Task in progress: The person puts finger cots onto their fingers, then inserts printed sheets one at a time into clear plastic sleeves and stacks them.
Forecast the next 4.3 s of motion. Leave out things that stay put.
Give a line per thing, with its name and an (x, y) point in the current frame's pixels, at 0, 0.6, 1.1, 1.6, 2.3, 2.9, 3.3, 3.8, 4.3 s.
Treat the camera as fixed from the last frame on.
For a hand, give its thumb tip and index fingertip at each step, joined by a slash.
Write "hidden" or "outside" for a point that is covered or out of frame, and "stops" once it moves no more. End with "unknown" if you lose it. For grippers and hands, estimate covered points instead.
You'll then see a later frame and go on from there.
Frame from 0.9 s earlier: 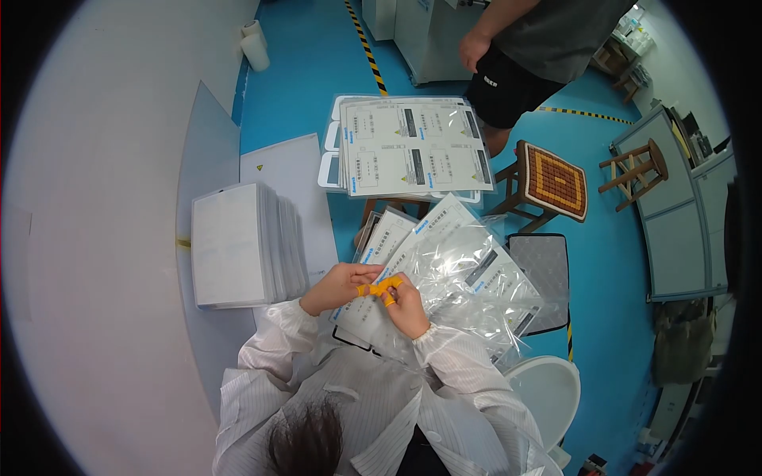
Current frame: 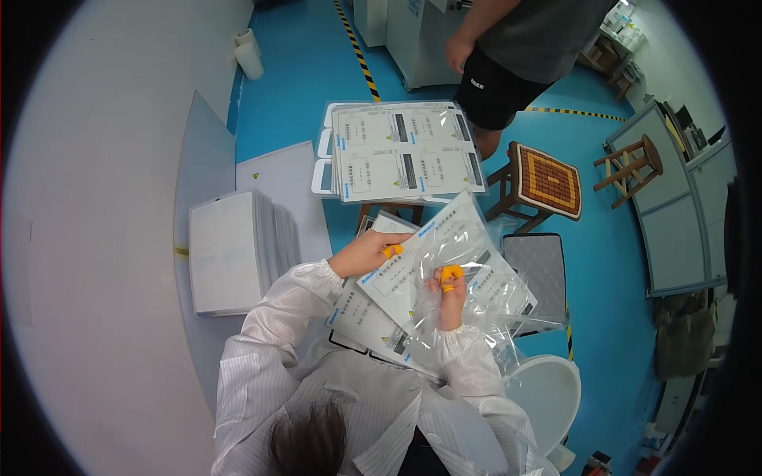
printed label sheet: (438, 267) (407, 135) (405, 147) stops
clear plastic film: (479, 297) (600, 318) (569, 361) hidden hidden hidden hidden hidden hidden
printed label sheet: (393, 315) (393, 315) (393, 315) (409, 286) (413, 281) (417, 276) stops
left hand: (397, 254)/(410, 236) (336, 152)/(339, 141) (335, 160)/(330, 152) (338, 279)/(339, 274) (348, 286)/(350, 276) (351, 283)/(353, 272) (353, 286)/(357, 272) (344, 288)/(352, 266) (341, 280)/(352, 268)
right hand: (449, 273)/(444, 272) (621, 362)/(617, 362) (553, 340)/(559, 324) (396, 281)/(394, 273) (356, 319)/(367, 304) (351, 312)/(360, 303) (358, 308)/(364, 304) (444, 269)/(436, 264) (434, 268)/(429, 264)

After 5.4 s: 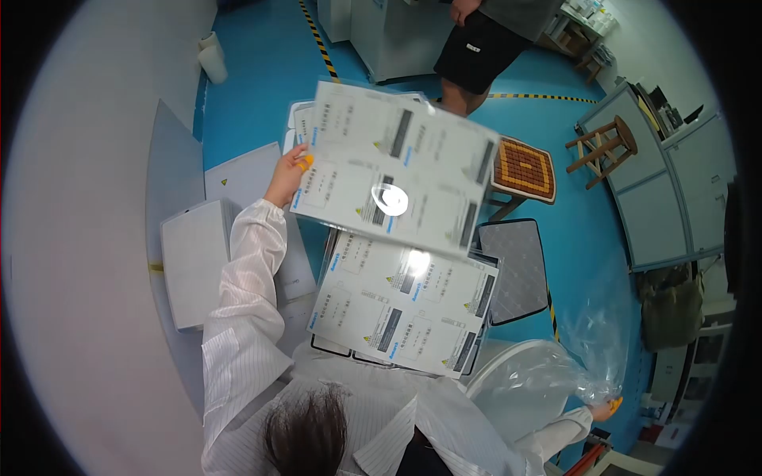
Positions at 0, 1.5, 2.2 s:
printed label sheet: (394, 167) (364, 146) (364, 146)
left hand: (308, 162)/(314, 147) (316, 301)/(317, 287) (307, 328)/(303, 320)
right hand: (608, 391)/(612, 393) (388, 289)/(382, 275) (366, 306)/(367, 300)

